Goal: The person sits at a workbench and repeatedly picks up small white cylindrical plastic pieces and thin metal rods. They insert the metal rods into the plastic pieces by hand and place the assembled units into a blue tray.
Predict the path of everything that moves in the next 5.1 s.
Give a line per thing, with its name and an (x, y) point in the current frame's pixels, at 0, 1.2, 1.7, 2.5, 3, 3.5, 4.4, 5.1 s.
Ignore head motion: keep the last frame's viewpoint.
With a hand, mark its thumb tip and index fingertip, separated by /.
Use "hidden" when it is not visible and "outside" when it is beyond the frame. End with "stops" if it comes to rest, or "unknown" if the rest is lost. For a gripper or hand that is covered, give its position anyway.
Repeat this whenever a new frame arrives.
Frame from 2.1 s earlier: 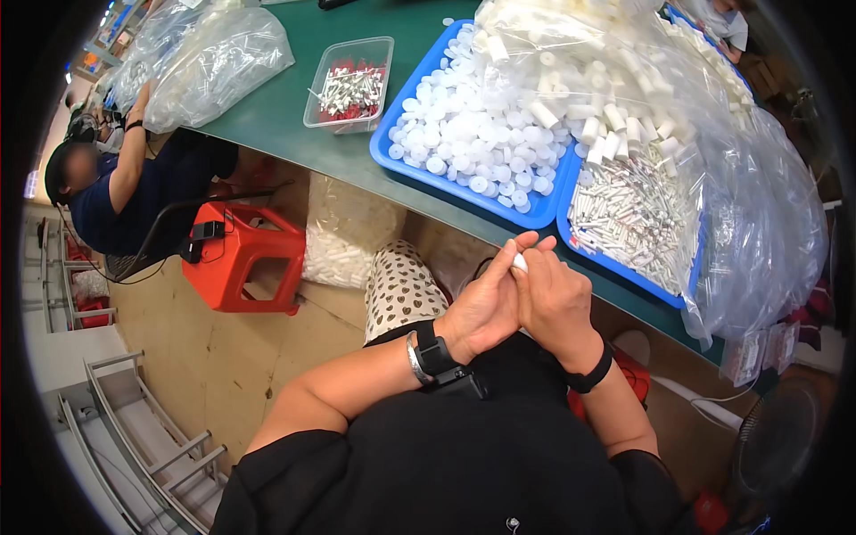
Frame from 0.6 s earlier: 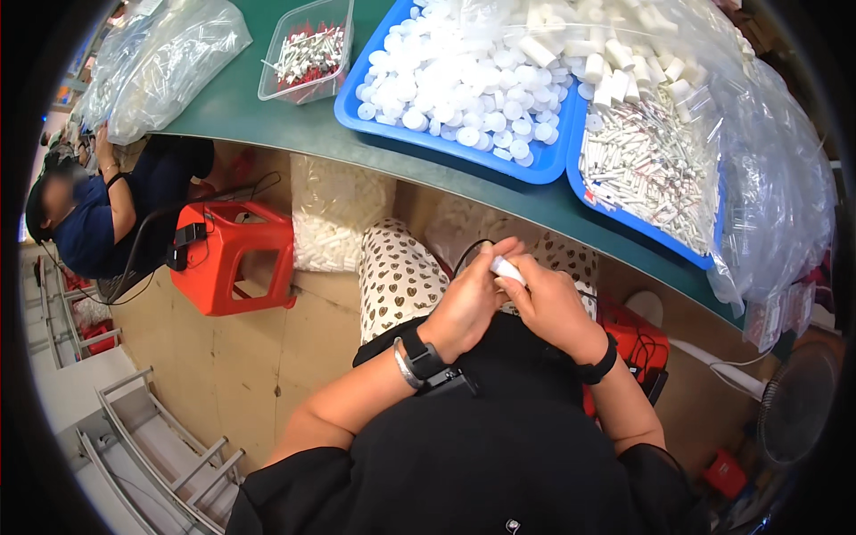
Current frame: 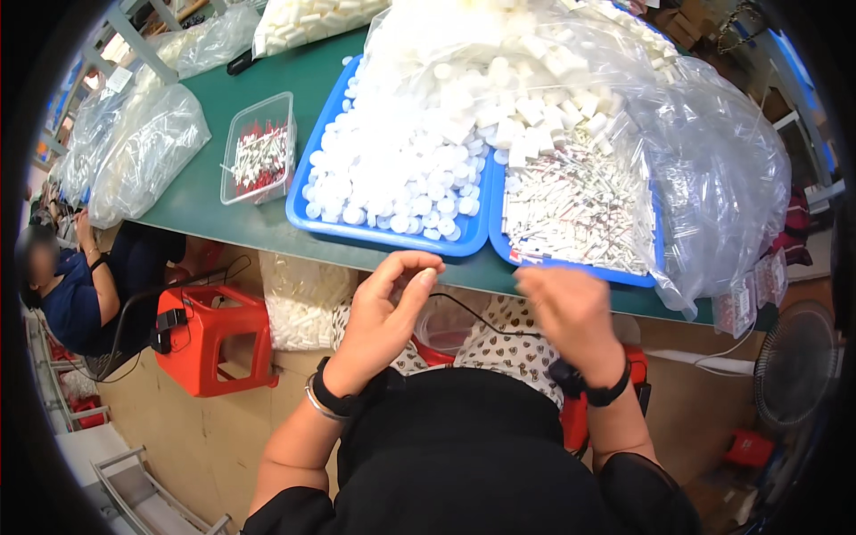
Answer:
translucent round plastic cap: hidden hidden hidden hidden (455, 237) (478, 297) (480, 304) (481, 306)
thin metal rod with white tip: hidden hidden hidden hidden (633, 211) (611, 212) (526, 288) (516, 307)
left hand: (429, 274)/(437, 263) (467, 216)/(470, 194) (472, 219)/(468, 198) (476, 219)/(473, 198) (451, 241)/(460, 223) (463, 288)/(486, 280) (464, 292)/(492, 289) (467, 295)/(489, 296)
right hand: (533, 285)/(532, 273) (580, 188)/(573, 154) (607, 200)/(594, 180) (596, 177)/(595, 168) (619, 216)/(614, 225) (603, 215)/(596, 220) (513, 294)/(511, 283) (503, 312)/(504, 305)

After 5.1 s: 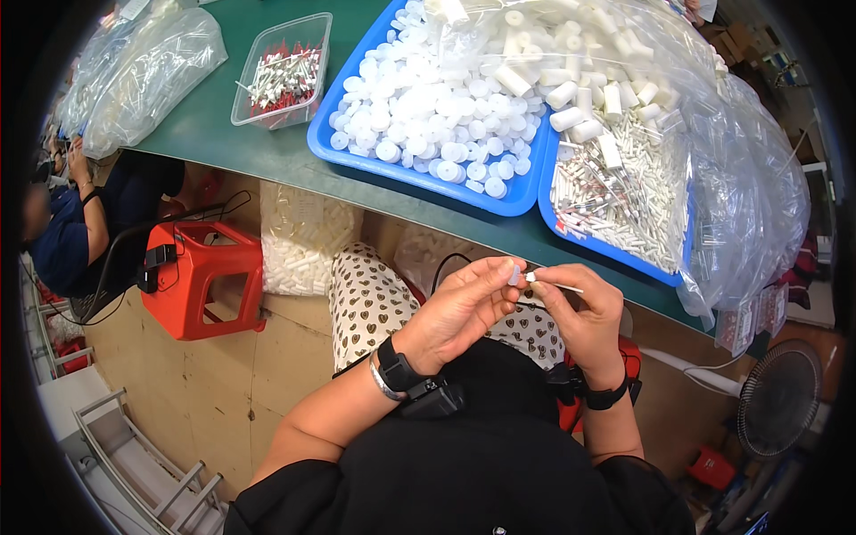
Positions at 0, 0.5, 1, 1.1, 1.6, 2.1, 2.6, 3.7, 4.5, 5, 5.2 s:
translucent round plastic cap: (514, 276) (519, 278) (522, 273) (525, 273) (513, 259) (508, 240) (501, 237) (511, 250) (526, 273) (493, 263) (495, 270)
thin metal rod with white tip: (552, 282) (532, 280) (526, 276) (529, 276) (531, 284) (538, 260) (531, 254) (533, 272) hidden hidden hidden
white foam cylinder: (610, 151) (610, 151) (610, 151) (610, 151) (610, 151) (610, 151) (610, 151) (621, 154) (532, 292) (518, 277) (515, 290)
left hand: (501, 261)/(522, 265) (509, 268)/(523, 265) (511, 270)/(532, 270) (512, 267)/(532, 268) (501, 248)/(519, 251) (494, 234)/(511, 223) (488, 231)/(506, 221) (497, 245)/(521, 236) (513, 266)/(528, 259) (506, 256)/(513, 263) (506, 262)/(519, 265)
right hand: (537, 286)/(540, 278) (538, 285)/(541, 281) (532, 281)/(527, 288) (530, 284)/(527, 290) (618, 231)/(616, 231) (577, 276)/(580, 266) (567, 271)/(573, 264) (615, 173)/(621, 160) (543, 284)/(538, 276) (691, 230)/(694, 227) (692, 227)/(700, 224)

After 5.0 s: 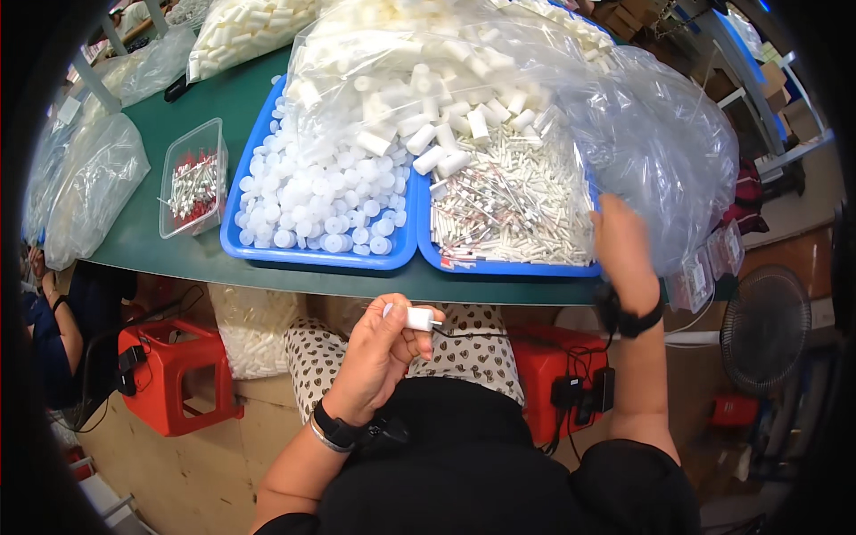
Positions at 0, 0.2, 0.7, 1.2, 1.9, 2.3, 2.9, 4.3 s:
white foam cylinder: (419, 318) (420, 331) (426, 321) (423, 321) (421, 322) (405, 338) (399, 334) hidden
clear plastic tube shell: hidden hidden hidden (442, 319) (431, 322) (412, 339) (406, 336) hidden
left hand: (400, 304)/(411, 308) (401, 309)/(417, 308) (407, 308)/(421, 308) (415, 319)/(421, 309) (399, 305)/(427, 281) (387, 320)/(418, 301) (374, 316)/(412, 307) (374, 326)/(396, 326)
right hand: (594, 215)/(598, 211) (601, 211)/(609, 205) (518, 287)/(521, 259) (444, 336)/(446, 310) (417, 334)/(417, 312) (408, 344)/(408, 327) (400, 344)/(400, 324) (420, 321)/(426, 299)

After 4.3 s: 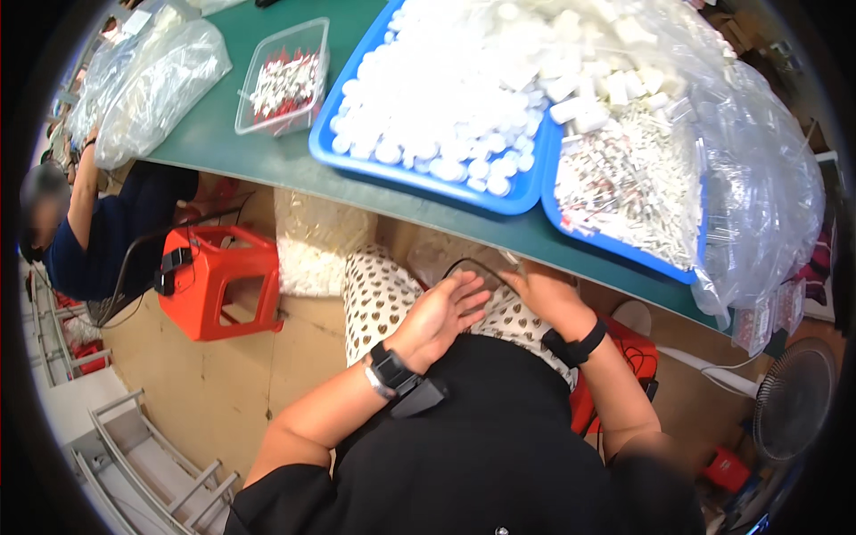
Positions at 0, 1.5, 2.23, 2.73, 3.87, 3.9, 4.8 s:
translucent round plastic cap: hidden (517, 200) (510, 253) (522, 267) (510, 256) (511, 257) (503, 234)
thin metal rod with white tip: hidden (586, 254) (542, 270) (543, 279) (536, 272) (538, 273) (534, 254)
left hand: (458, 271)/(478, 276) (516, 197)/(528, 190) (492, 245)/(513, 236) (513, 270)/(523, 253) (494, 249)/(511, 247) (494, 250)/(512, 247) (488, 233)/(506, 217)
right hand: (504, 277)/(514, 255) (578, 263)/(595, 257) (553, 285)/(561, 282) (555, 288)/(563, 285) (596, 218)/(594, 219) (593, 216)/(593, 219) (571, 268)/(574, 258)

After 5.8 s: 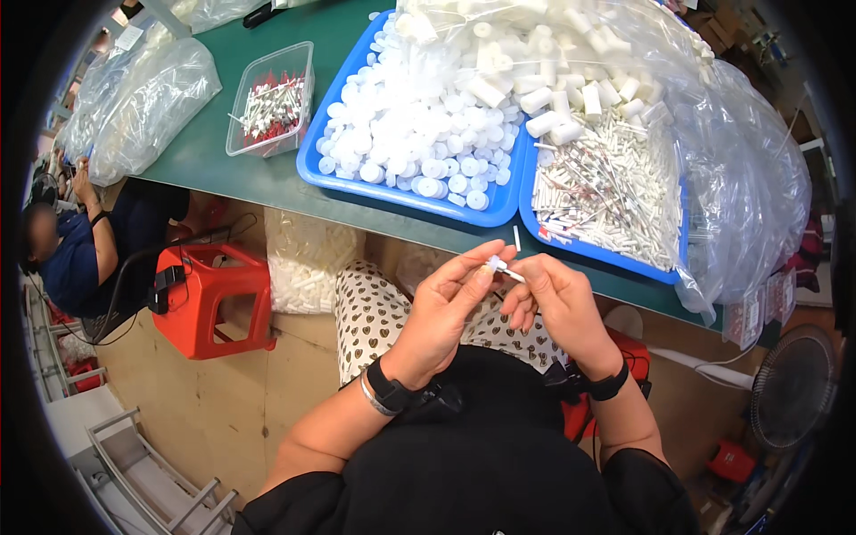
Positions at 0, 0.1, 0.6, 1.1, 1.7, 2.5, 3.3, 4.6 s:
translucent round plastic cap: (494, 262) (471, 251) (446, 247) (489, 257) (476, 250) (502, 280) (500, 281) (489, 301)
thin metal rod with white tip: (510, 273) (495, 264) (471, 262) (509, 278) (499, 273) (514, 305) hidden hidden
small white sleeve tube: (515, 276) (501, 267) (475, 263) (513, 282) (503, 276) (517, 312) hidden hidden
small white sleeve tube: (516, 238) (516, 238) (525, 241) (639, 127) hidden hidden hidden hidden
white foam cylinder: (566, 131) (566, 131) (566, 131) (566, 131) (573, 182) (528, 293) (520, 296) (508, 302)
left hand: (482, 267)/(494, 241) (460, 256)/(472, 235) (436, 249)/(449, 232) (473, 253)/(490, 241) (461, 251)/(485, 236) (490, 276)/(507, 269) (513, 295)/(518, 263) (521, 308)/(529, 282)
right hand: (525, 266)/(514, 274) (516, 266)/(522, 257) (539, 250)/(544, 246) (637, 139)/(635, 122) (577, 201)/(582, 186) (517, 304)/(524, 293) (570, 243)/(569, 238) (528, 316)/(530, 296)

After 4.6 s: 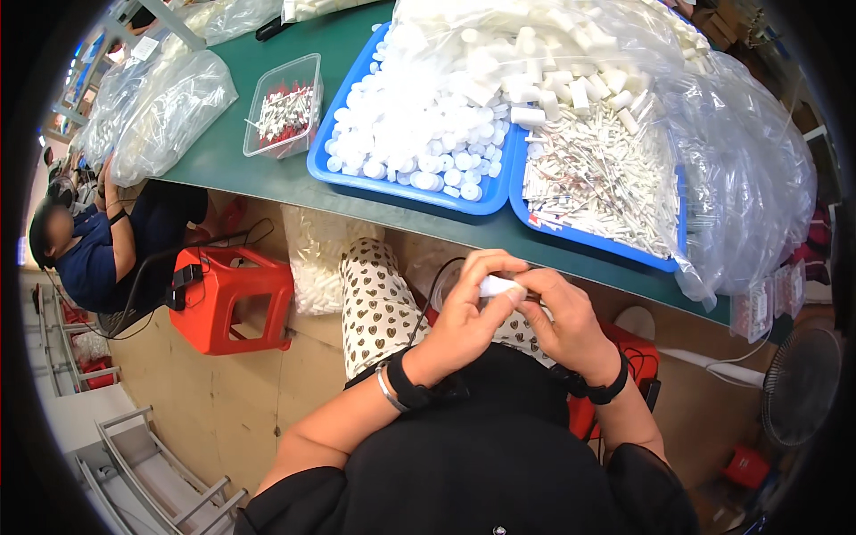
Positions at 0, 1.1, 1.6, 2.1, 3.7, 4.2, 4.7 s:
translucent round plastic cap: (483, 286) (475, 265) (486, 250) (497, 235) hidden hidden hidden
white foam cylinder: (500, 286) (492, 272) (513, 254) (512, 246) hidden hidden hidden
left hand: (513, 292)/(520, 268) (466, 243)/(506, 233) (487, 223)/(528, 221) (484, 202)/(522, 207) (436, 278)/(456, 287) (436, 273)/(451, 275) (452, 255)/(469, 261)
right hand: (522, 301)/(521, 280) (482, 285)/(493, 261) (499, 257)/(510, 241) (514, 252)/(504, 246) (494, 327)/(497, 312) unknown

